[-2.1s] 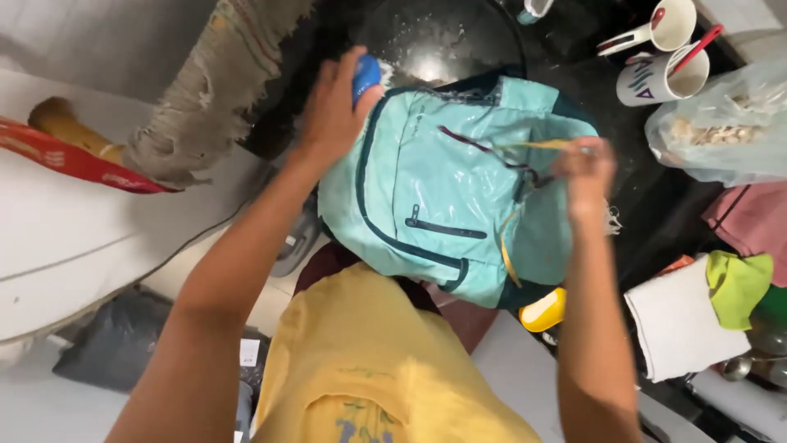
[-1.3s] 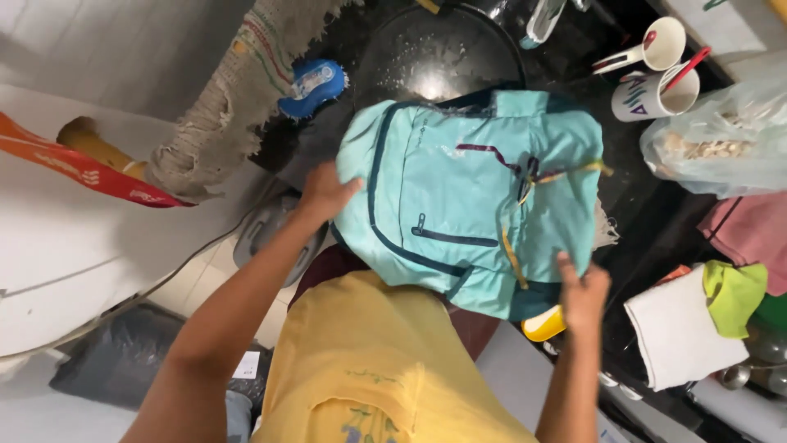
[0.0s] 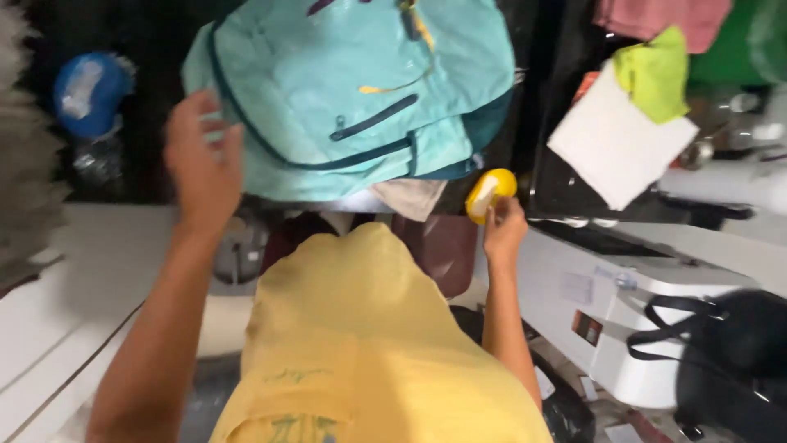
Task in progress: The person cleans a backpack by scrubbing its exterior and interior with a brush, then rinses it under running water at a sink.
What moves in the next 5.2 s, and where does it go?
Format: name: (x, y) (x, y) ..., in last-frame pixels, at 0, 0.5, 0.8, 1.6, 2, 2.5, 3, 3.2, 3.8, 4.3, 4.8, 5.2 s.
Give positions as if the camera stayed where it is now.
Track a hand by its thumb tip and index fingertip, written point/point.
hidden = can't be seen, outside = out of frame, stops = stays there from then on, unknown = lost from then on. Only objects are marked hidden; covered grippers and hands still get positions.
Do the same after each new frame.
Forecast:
turquoise backpack: (350, 92) (350, 92) (350, 92) (350, 92) (374, 60) (362, 56) (365, 60) (365, 57) (358, 58) (353, 92) (343, 79) (327, 41)
blue scrub brush: (92, 94) (92, 94) (92, 94) (92, 94) (92, 94) (92, 94) (92, 94) (92, 94) (92, 94) (92, 94) (97, 81) (102, 71)
white soap bar: (486, 192) (486, 174) (486, 160) outside hidden hidden hidden hidden hidden (488, 207) stops
left hand: (238, 129)/(206, 96) (273, 154)/(258, 127) (365, 131)/(372, 113) outside (261, 8)/(262, 17) (291, 149)/(291, 128) (317, 136)/(310, 115) (323, 150)/(322, 121) (307, 174)/(305, 158) (401, 167)/(418, 148) (141, 104)/(79, 69) (132, 91)/(55, 50)
right hand: (490, 206)/(497, 200) (481, 197)/(494, 180) (478, 146)/(495, 126) outside (291, 54)/outside (333, 146)/(325, 110) (362, 130)/(367, 144) (362, 128)/(366, 140) (343, 130)/(349, 142) (493, 195)/(508, 179) (376, 211)/(357, 168) (360, 99)/(317, 86)

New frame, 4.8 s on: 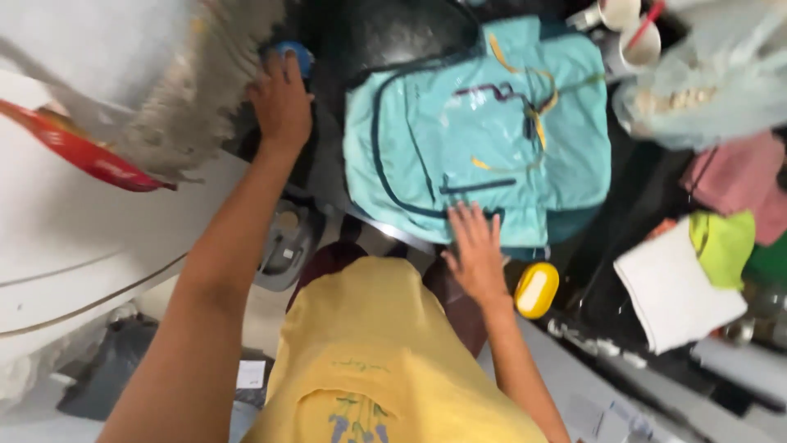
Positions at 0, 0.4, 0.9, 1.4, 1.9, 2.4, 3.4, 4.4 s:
turquoise backpack: (480, 138) (505, 108) (491, 116) (496, 120) (492, 119) (484, 120) (483, 120) (494, 131)
blue scrub brush: (290, 64) (300, 59) (393, 128) (387, 140) (381, 142) (416, 137) (429, 174) (401, 162)
left hand: (309, 92)/(288, 51) (313, 81)/(284, 34) (406, 143)/(401, 115) (393, 139)/(395, 123) (390, 138)/(388, 127) (430, 149)/(420, 122) (436, 165)/(430, 153) (404, 175)/(418, 147)
right hand: (446, 252)/(451, 209) (502, 157)/(475, 135) (405, 215)/(431, 170) (408, 223)/(449, 167) (407, 223)/(448, 166) (446, 179)/(457, 144) (468, 172)/(464, 181) (412, 210)/(441, 166)

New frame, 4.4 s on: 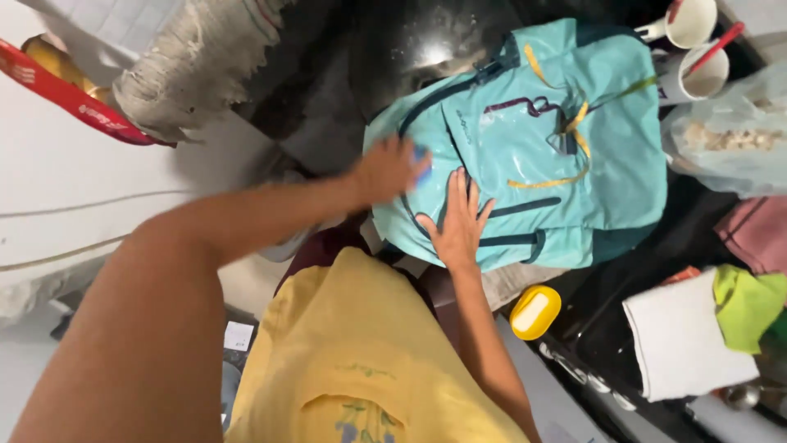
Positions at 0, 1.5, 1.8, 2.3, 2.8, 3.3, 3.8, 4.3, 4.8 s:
turquoise backpack: (516, 148) (521, 153) (517, 150) (515, 151) (513, 154) (510, 148) (503, 150) (510, 156) (504, 170)
blue scrub brush: (412, 165) (432, 143) (422, 116) (418, 131) (454, 183) (386, 190) (451, 219) (399, 100) (440, 60)
left hand: (414, 178)/(433, 151) (446, 148)/(453, 131) (451, 114)/(426, 99) (424, 153)/(429, 115) (462, 195)/(465, 166) (401, 187)/(395, 185) (455, 241)/(462, 207) (409, 115)/(394, 79) (457, 104)/(461, 53)
right hand: (417, 216)/(454, 175) (417, 225)/(452, 177) (410, 224)/(449, 176) (473, 198)/(477, 181) (475, 172)/(473, 165) (468, 169)/(466, 170) (461, 167)/(460, 174) (448, 122)/(459, 89) (467, 88)/(457, 89)

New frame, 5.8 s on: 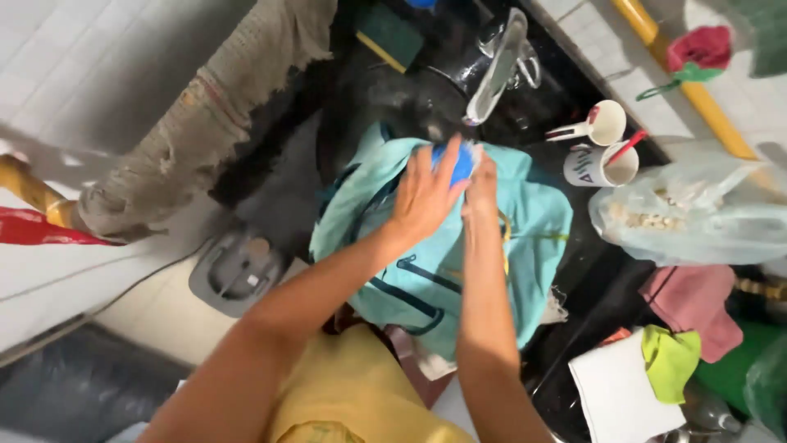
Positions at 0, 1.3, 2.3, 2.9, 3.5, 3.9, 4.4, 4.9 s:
turquoise backpack: (440, 246) (591, 337) (444, 222) (448, 224) (453, 203) (449, 225) (439, 221) (434, 217)
blue scrub brush: (455, 162) (298, 274) (489, 289) (482, 206) (531, 248) (510, 299) (520, 210) (497, 202)
left hand: (464, 190)/(453, 148) (311, 279)/(284, 233) (480, 304)/(517, 277) (470, 226)/(503, 201) (528, 261)/(530, 232) (513, 310)/(533, 272) (519, 235)/(537, 202) (503, 223)/(501, 192)
right hand: (471, 178)/(462, 178) outside (456, 306)/(481, 301) (480, 323)/(494, 314) (500, 280)/(495, 279) (511, 285)/(502, 278) (494, 306)/(491, 295) (514, 227)/(511, 231)

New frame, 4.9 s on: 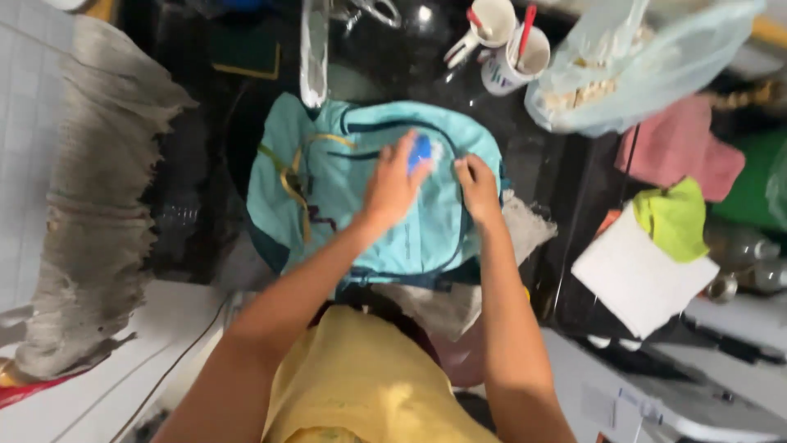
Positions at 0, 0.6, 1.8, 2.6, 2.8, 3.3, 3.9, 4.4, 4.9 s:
turquoise backpack: (375, 194) (369, 203) (385, 191) (381, 209) (385, 199) (380, 203) (386, 199) (384, 204) (381, 195)
blue scrub brush: (421, 153) (441, 152) (435, 154) (422, 234) (430, 145) (409, 241) (415, 174) (387, 267) (401, 246)
left hand: (435, 170)/(421, 140) (450, 162)/(433, 127) (439, 179)/(432, 137) (426, 218)/(428, 205) (426, 173)/(435, 133) (443, 227)/(414, 218) (410, 194)/(422, 169) (383, 284)/(402, 251) (396, 265)/(421, 241)
right hand: (457, 165)/(457, 170) (477, 181)/(465, 175) (453, 209)/(469, 174) (407, 288)/(410, 268) (410, 285)/(408, 262) (375, 301)/(388, 260) (412, 301)/(410, 281) (412, 294)/(412, 284) (402, 282)/(406, 288)

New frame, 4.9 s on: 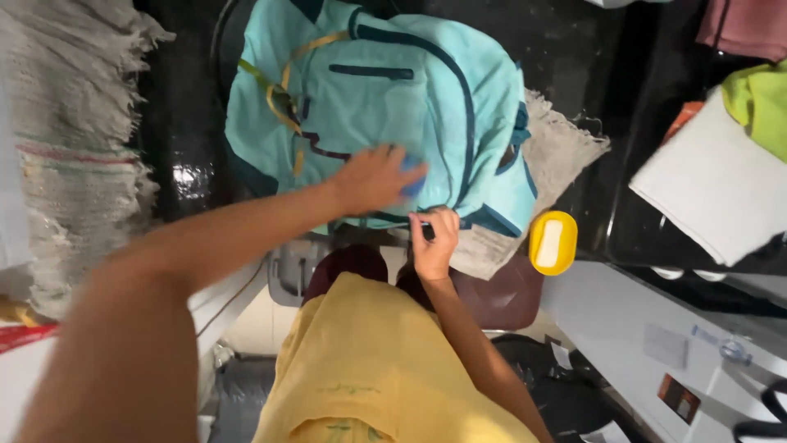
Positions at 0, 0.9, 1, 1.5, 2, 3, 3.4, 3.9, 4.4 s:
blue scrub brush: (408, 177) (394, 41) (391, 64) (422, 108) (405, 142) (398, 66) (370, 56) (413, 45) (284, 67)
left hand: (405, 200)/(429, 168) (405, 73)/(404, 28) (401, 80)/(384, 33) (419, 128)/(434, 107) (411, 126)/(416, 116) (393, 66)/(409, 45) (378, 44)/(355, 27) (443, 71)/(406, 30) (290, 56)/(266, 49)
right hand: (415, 218)/(420, 225) (417, 216)/(415, 221) (419, 200)/(433, 187) (407, 168)/(409, 184) (409, 180)/(408, 187) (410, 176)/(410, 194) (443, 90)/(458, 66) (447, 81)/(445, 58) outside

